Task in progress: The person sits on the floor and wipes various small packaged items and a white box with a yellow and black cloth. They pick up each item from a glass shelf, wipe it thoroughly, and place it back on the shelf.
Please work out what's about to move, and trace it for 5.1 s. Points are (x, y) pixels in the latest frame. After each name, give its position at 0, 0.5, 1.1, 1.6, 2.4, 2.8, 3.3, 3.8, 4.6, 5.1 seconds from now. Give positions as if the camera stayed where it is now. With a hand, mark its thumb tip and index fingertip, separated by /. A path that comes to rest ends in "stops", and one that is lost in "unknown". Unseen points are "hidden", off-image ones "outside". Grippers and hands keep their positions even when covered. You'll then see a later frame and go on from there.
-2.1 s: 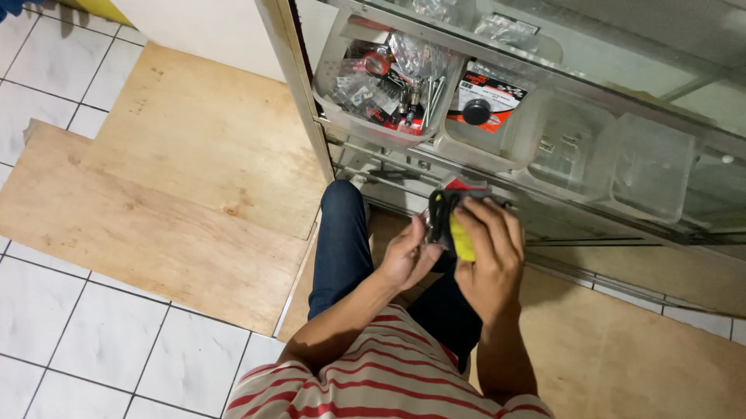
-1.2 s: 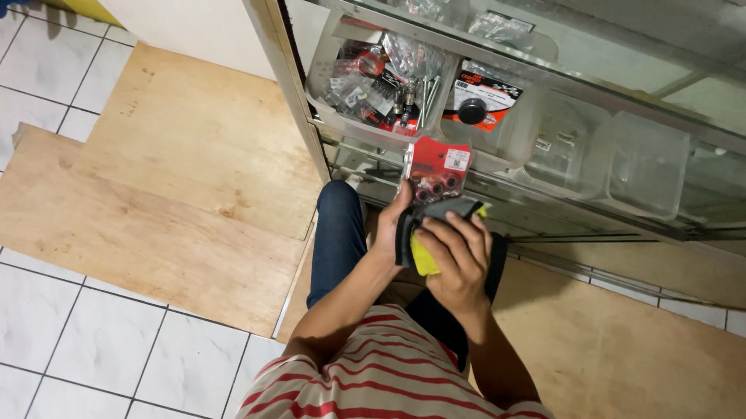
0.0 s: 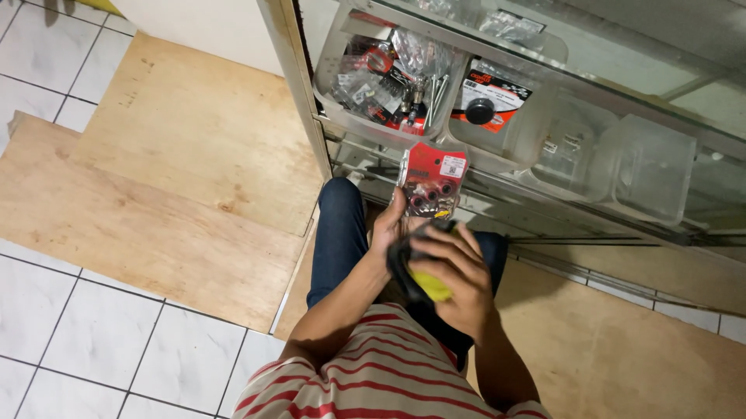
yellow and black cloth: (422, 268) (425, 247) (442, 225) (445, 218) (438, 209) (470, 202) (482, 210) (470, 209) (454, 201) (502, 206)
red packet of small metal parts: (434, 183) (455, 187) (462, 188) (457, 180) (450, 177) (439, 195) (440, 198) (442, 222) (430, 182) (451, 195)
left hand: (395, 188)/(438, 185) (408, 189)/(448, 201) (421, 207)/(450, 207) (417, 200)/(438, 197) (419, 206)/(445, 202) (410, 189)/(446, 187) (409, 189)/(448, 187) (425, 206)/(455, 201) (400, 184)/(442, 170) (413, 193)/(457, 186)
right hand: (426, 275)/(416, 262) (429, 258)/(415, 239) (454, 237)/(442, 215) (462, 226)/(444, 202) (448, 219)/(437, 194) (484, 211)/(473, 186) (481, 221)/(472, 191) (477, 212)/(471, 192) (452, 216)/(463, 191) (508, 210)/(515, 187)

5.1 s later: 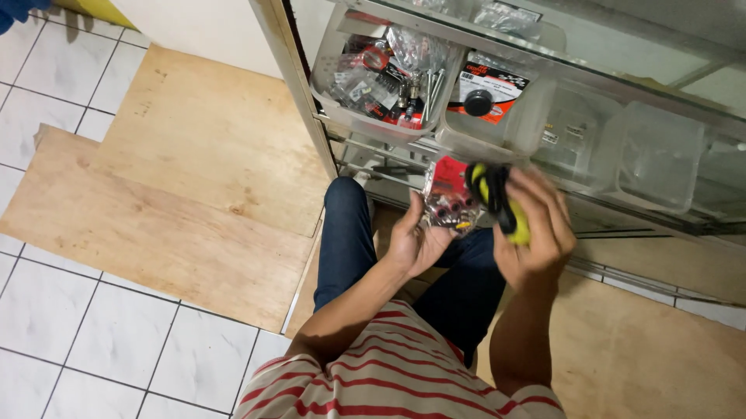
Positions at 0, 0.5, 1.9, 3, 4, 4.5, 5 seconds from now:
yellow and black cloth: (499, 203) (455, 227) (478, 241) (467, 221) (486, 239) (453, 263) (439, 253)
red packet of small metal parts: (450, 193) (471, 190) (435, 218) (441, 212) (444, 203) stops
left hand: (411, 192)/(455, 183) (425, 205)/(458, 209) (415, 207)/(455, 186) (405, 181)/(456, 161) (396, 168)/(462, 157) (396, 171)/(452, 161) (403, 176)/(450, 169)
right hand: (506, 206)/(511, 183) (455, 236)/(451, 217) (468, 253)/(467, 243) (478, 237)/(473, 201) (484, 248)/(497, 221) (461, 275)/(447, 237) (446, 264)/(432, 237)

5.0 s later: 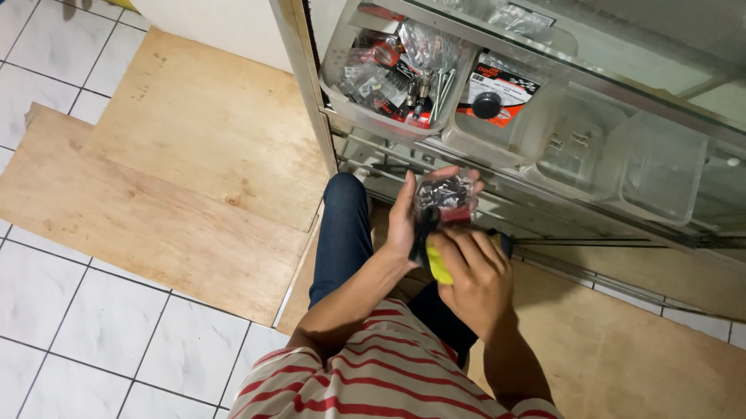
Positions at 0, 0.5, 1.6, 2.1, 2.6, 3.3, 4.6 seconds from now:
yellow and black cloth: (443, 251) (453, 221) (459, 225) (477, 218) (482, 223) (454, 237) (484, 242)
red packet of small metal parts: (446, 198) (448, 189) (449, 223) (454, 227) (449, 223) (446, 206) (447, 218)
left hand: (409, 172)/(456, 168) (416, 174)/(462, 172) (431, 179)/(471, 179) (433, 180)/(473, 182) (423, 177)/(469, 182) (433, 187)/(466, 176) (427, 184)/(464, 185)
right hand: (449, 262)/(436, 235) (461, 230)/(451, 206) (473, 238)/(463, 206) (487, 238)/(480, 192) (491, 245)/(482, 197) (471, 259)/(452, 217) (485, 260)/(490, 228)

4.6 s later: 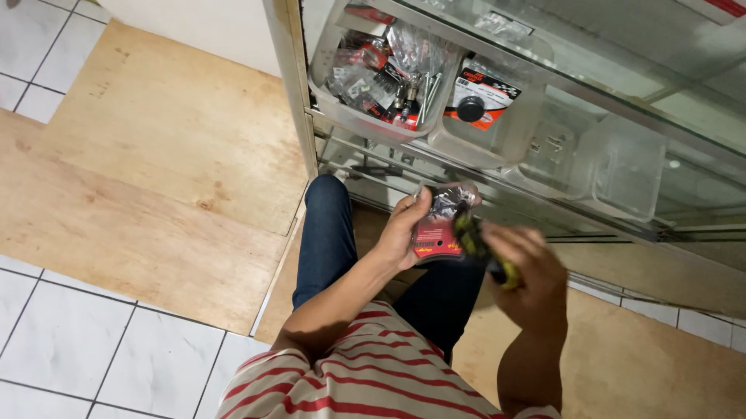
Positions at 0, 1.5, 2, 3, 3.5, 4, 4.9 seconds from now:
yellow and black cloth: (483, 248) (421, 254) (420, 217) (495, 250) (528, 235) (526, 237) (520, 240)
red packet of small metal parts: (442, 223) (427, 201) (433, 182) (444, 247) (470, 225) (467, 228) (488, 253)
left hand: (423, 189)/(458, 190) (400, 166)/(432, 174) (396, 170)/(432, 168) (461, 412)/(481, 401) unknown
right hand: (483, 265)/(490, 235) (429, 266)/(410, 236) (395, 252)/(417, 192) (473, 274)/(488, 238) (494, 260)/(530, 220) (495, 261)/(524, 222) (504, 253)/(514, 227)

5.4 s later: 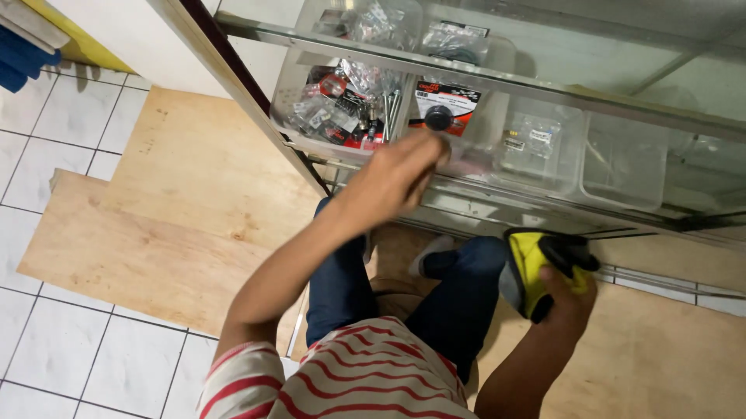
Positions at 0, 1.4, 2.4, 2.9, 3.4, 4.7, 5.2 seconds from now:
yellow and black cloth: (541, 268) (507, 271) (439, 270) (436, 270) (435, 268) (437, 268) (428, 264)
red packet of small metal parts: (457, 159) (455, 98) (443, 137) (443, 140) hidden (440, 121) (433, 113)
left hand: (431, 166)/(439, 156) (431, 99)/(439, 66) (438, 147)/(455, 125) (437, 149)/(461, 129) (445, 121)/(453, 114) (434, 104)/(456, 76) (288, 106)/(289, 81)
right hand: (545, 271)/(565, 247) (510, 272)/(518, 250) (442, 267)/(440, 258) (438, 266)/(438, 260) (437, 266)/(437, 260) (438, 264)/(440, 257) (433, 260)/(433, 254)

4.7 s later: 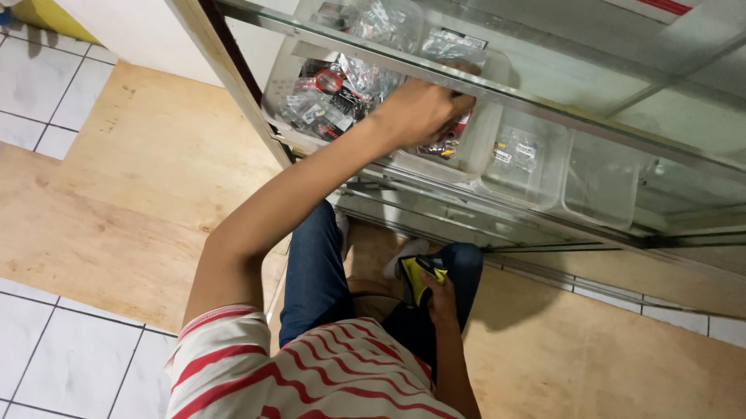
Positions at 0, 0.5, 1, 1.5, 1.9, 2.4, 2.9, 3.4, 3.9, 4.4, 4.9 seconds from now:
yellow and black cloth: (422, 277) (415, 273) (421, 275) (417, 274) (414, 275) (422, 266) (426, 230) (417, 290) (406, 242) (436, 245) (367, 271)
small white box: hidden hidden hidden (339, 62) (309, 140) (343, 206) (359, 211) (356, 213) (369, 211) (378, 221) (367, 212)
left hand: (446, 119)/(472, 94) (303, 102)/(309, 78) (347, 60)/(349, 41) (354, 58)/(331, 63) (305, 162)/(301, 135) (348, 216)/(347, 196) (355, 211)/(364, 176) (301, 189)/(362, 174) (383, 213)/(374, 188) (366, 208)/(380, 193) (339, 196)/(368, 182)
right hand: (424, 273)/(425, 267) (420, 269)/(420, 263) (425, 273)/(426, 269) (421, 270)/(421, 266) (420, 270)/(417, 262) (427, 264)/(427, 247) (425, 230)/(440, 217) (410, 299)/(412, 265) (390, 262)/(405, 218) (442, 247)/(447, 217) (374, 272)/(373, 250)

